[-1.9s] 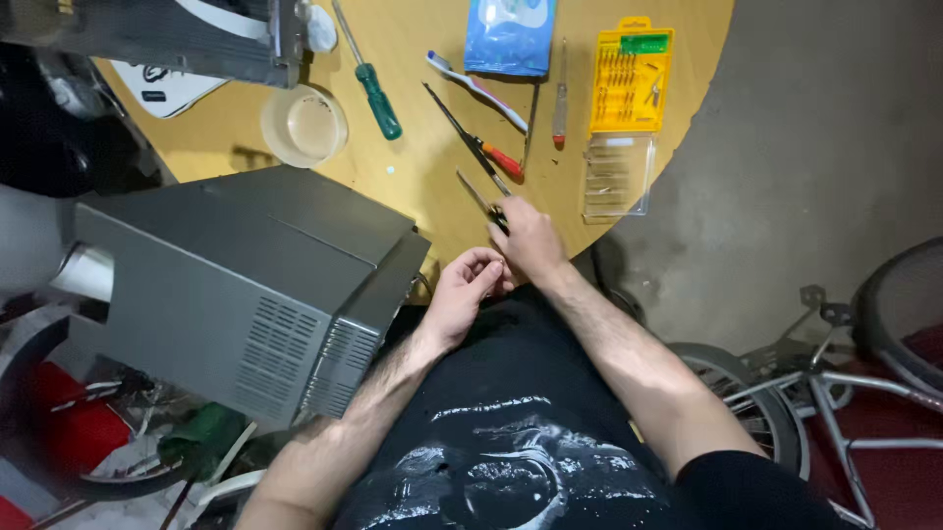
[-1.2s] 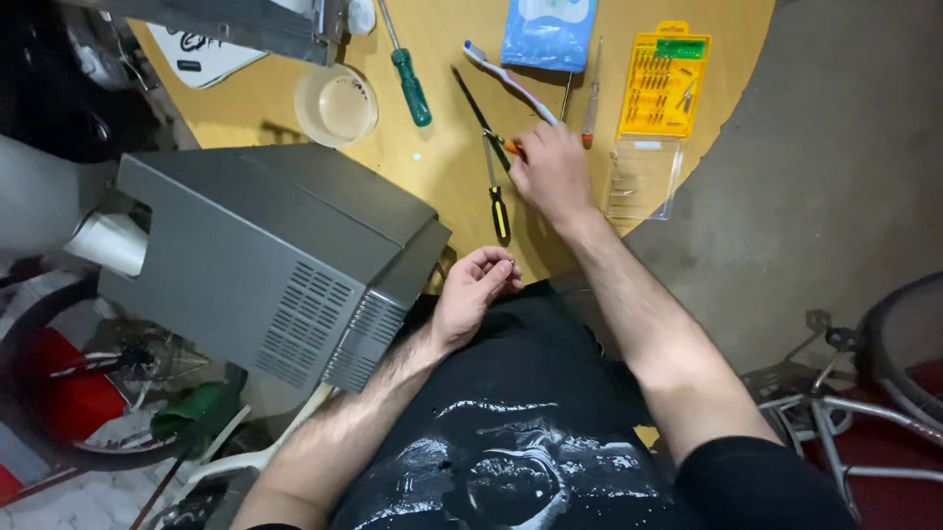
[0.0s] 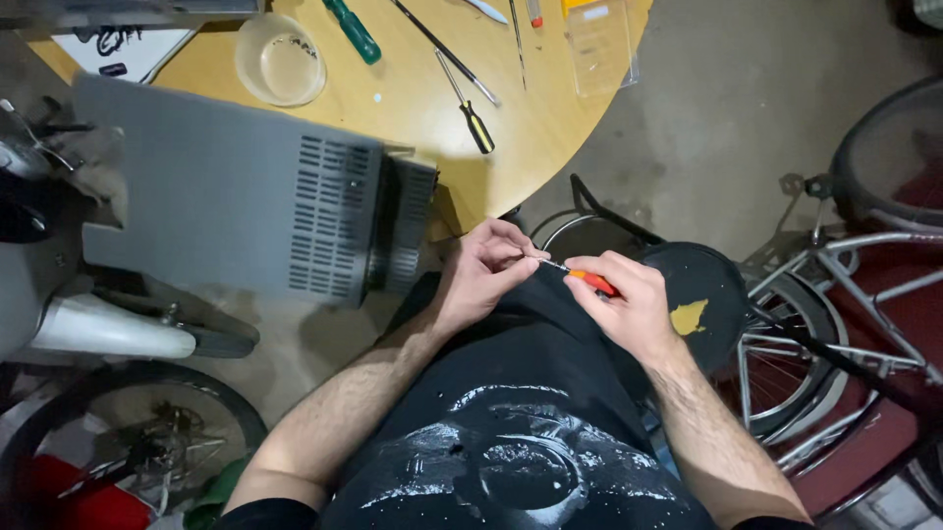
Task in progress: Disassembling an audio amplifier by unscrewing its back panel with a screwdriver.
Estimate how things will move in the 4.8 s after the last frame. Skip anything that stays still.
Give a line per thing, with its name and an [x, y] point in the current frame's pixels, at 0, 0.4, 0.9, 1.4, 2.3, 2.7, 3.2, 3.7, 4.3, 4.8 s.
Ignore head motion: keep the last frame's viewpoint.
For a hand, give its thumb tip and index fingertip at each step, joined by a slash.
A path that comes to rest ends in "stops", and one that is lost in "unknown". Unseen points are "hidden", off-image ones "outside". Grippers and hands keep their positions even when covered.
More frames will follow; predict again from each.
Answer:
orange-handled screwdriver: [585, 277] [574, 315] [566, 339] [554, 335] [520, 259] [523, 247] [533, 213] [498, 193] [458, 170] [493, 179]
small metal screw: [536, 258] [531, 293] [526, 316] [513, 315] [492, 239] [501, 227] hidden hidden [441, 168] [466, 183]
left hand: [543, 264]/[530, 244] [534, 294]/[522, 273] [527, 318]/[523, 299] [511, 318]/[515, 307] [488, 236]/[494, 231] [499, 225]/[501, 220] [505, 205]/[507, 204] [453, 184]/[459, 181] [446, 201]/[438, 192] [468, 187]/[463, 168]
right hand: [569, 276]/[564, 267] [560, 314]/[558, 306] [558, 339]/[552, 333] [539, 338]/[535, 330] [511, 260]/[507, 243] [511, 252]/[515, 213] [516, 204]/[521, 199] [483, 180]/[477, 171] [468, 173]/[464, 164] [501, 174]/[494, 168]

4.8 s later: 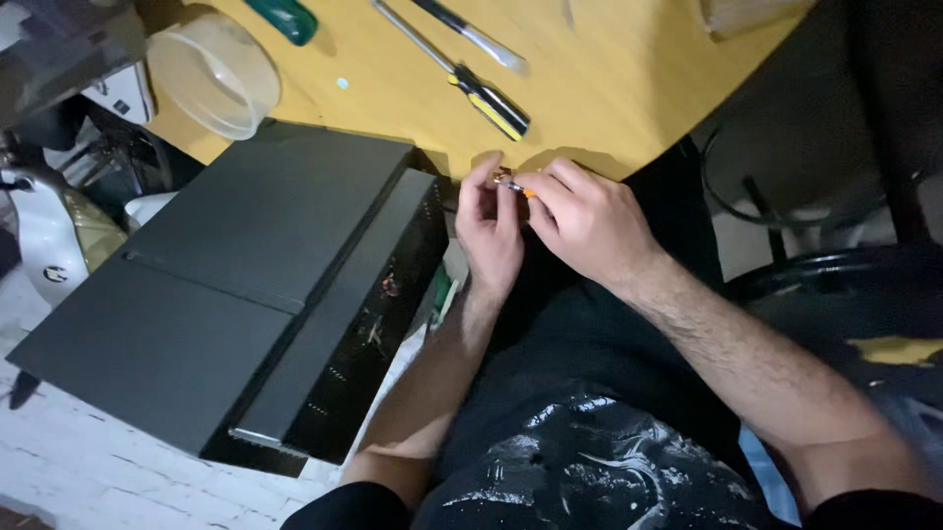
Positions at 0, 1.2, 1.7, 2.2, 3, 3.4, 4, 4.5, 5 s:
orange-handled screwdriver: [525, 191] [593, 275] [587, 281] [591, 279] [587, 223] [563, 217] [530, 208] [594, 208] [646, 96]
small metal screw: [500, 177] [531, 234] [537, 242] [545, 243] [549, 220] hidden hidden hidden hidden
left hand: [504, 179]/[494, 154] [519, 240]/[528, 229] [519, 243]/[528, 232] [532, 247]/[541, 236] [515, 241]/[503, 221] [478, 198]/[498, 207] [541, 274]/[508, 227] [532, 200]/[539, 207] [576, 185]/[576, 145]
right hand: [532, 190]/[521, 181] [585, 271]/[583, 274] [583, 276]/[575, 281] [583, 275]/[578, 279] [569, 233]/[554, 218] [511, 224]/[518, 231] [520, 189]/[512, 201] [553, 214]/[554, 196] [601, 101]/[609, 82]

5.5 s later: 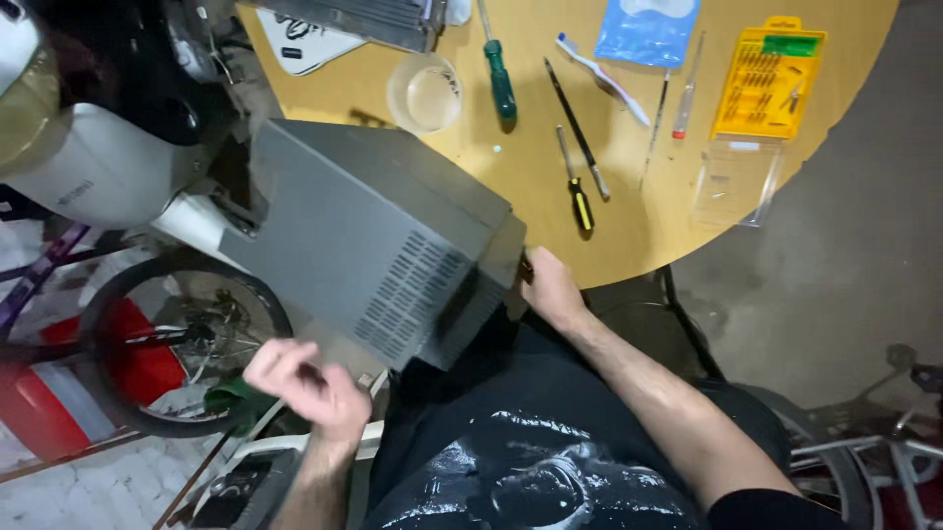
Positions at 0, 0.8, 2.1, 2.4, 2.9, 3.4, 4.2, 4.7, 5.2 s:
grey vented amplifier casing: [376, 238] [342, 247] [369, 248] [361, 245] [355, 234] [352, 233] [343, 223] [339, 210] [337, 205]
orange-handled screwdriver: [526, 268] hidden [516, 284] [518, 292] [512, 288] [502, 293] hidden hidden hidden
left hand: [324, 367]/[315, 353] [455, 331]/[499, 297] [447, 316]/[509, 264] [434, 335]/[505, 270] [438, 333]/[499, 261] [470, 309]/[496, 254] [474, 268]/[474, 214] [460, 277]/[444, 283] [461, 270]/[445, 274]
right hand: [519, 272]/[526, 269] [509, 267]/[496, 260] [518, 282]/[506, 307] [523, 299]/[515, 325] [516, 294]/[498, 306] [502, 297]/[500, 327] [466, 312]/[489, 345] [463, 310]/[482, 343] [458, 315]/[479, 345]

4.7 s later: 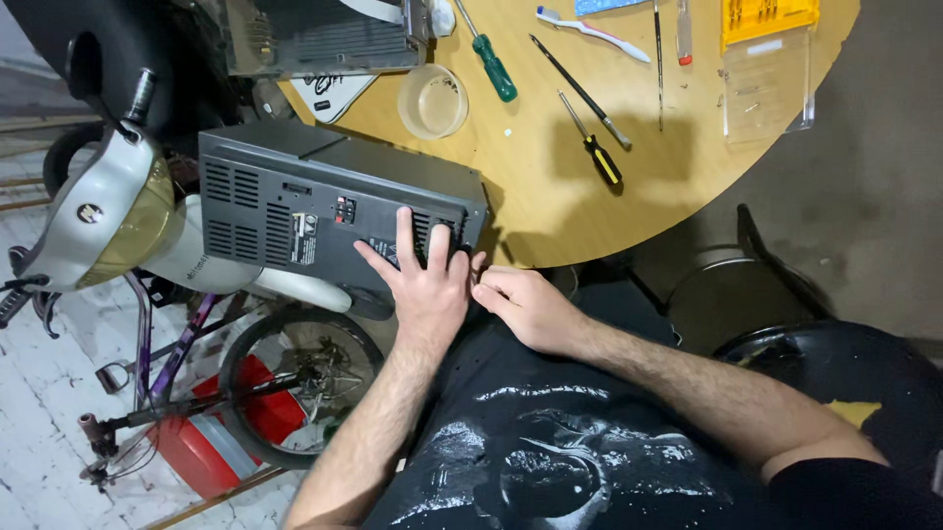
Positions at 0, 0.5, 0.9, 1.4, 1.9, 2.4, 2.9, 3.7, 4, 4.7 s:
grey vented amplifier casing: [342, 209] [342, 206] [341, 206] [339, 206] [330, 206] [314, 198] [314, 191] [337, 193] [340, 191] [348, 196]
orange-handled screwdriver: hidden hidden hidden [525, 216] [629, 163] [745, 105] [713, 119] hidden hidden [519, 206]
left hand: [465, 249]/[456, 260] [469, 245]/[458, 254] [468, 247]/[458, 251] [473, 251]/[464, 250] [469, 250]/[466, 238] [455, 257]/[460, 236] [455, 253]/[461, 241] [462, 245]/[465, 248] [465, 241]/[468, 246] [480, 241]/[476, 247]
right hand: [478, 281]/[504, 311] [475, 287]/[503, 313] [492, 233]/[500, 244] [491, 223]/[521, 212] [588, 234]/[580, 221] [723, 113]/[747, 96] [716, 132]/[726, 117] [733, 108]/[740, 107] [624, 145]/[619, 132] [497, 212]/[503, 206]

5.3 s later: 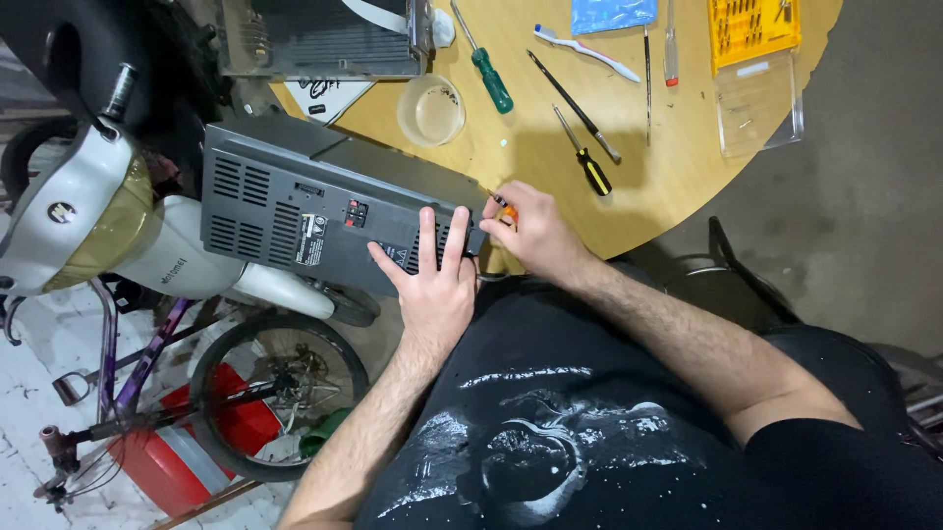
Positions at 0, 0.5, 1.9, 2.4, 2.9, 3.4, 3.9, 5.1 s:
orange-handled screwdriver: [507, 211] [521, 214] [519, 230] [519, 234] [516, 229] [517, 230] [521, 229] [517, 223]
left hand: [472, 252]/[464, 258] [464, 251]/[464, 256] [474, 256]/[482, 235] [476, 257]/[485, 232] [482, 254]/[489, 229] [478, 251]/[488, 241] stops
right hand: [483, 225]/[488, 214] [516, 222]/[497, 195] [534, 237]/[525, 244] [535, 245]/[529, 258] [523, 233]/[528, 233] [522, 241]/[540, 232] [526, 248]/[536, 228] [524, 227]/[548, 229]

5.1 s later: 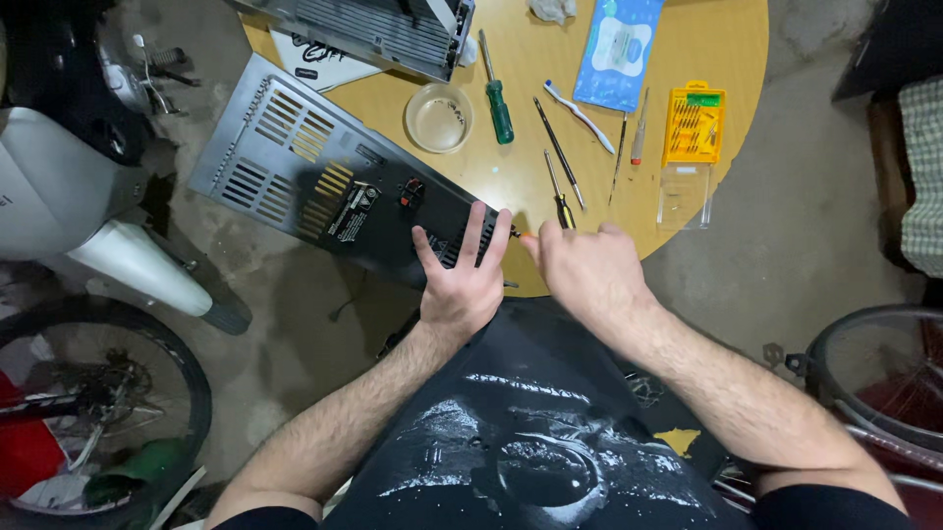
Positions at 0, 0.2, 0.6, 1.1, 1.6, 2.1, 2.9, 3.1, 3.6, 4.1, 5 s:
right hand: [534, 243]/[553, 250] [530, 254]/[542, 247] [530, 242]/[558, 250] [534, 243]/[556, 246] [535, 248]/[552, 253] [537, 267]/[541, 247] [529, 247]/[553, 251] [529, 250]/[546, 247] [530, 249]/[545, 240] [527, 240]/[551, 245] [527, 240]/[538, 240]

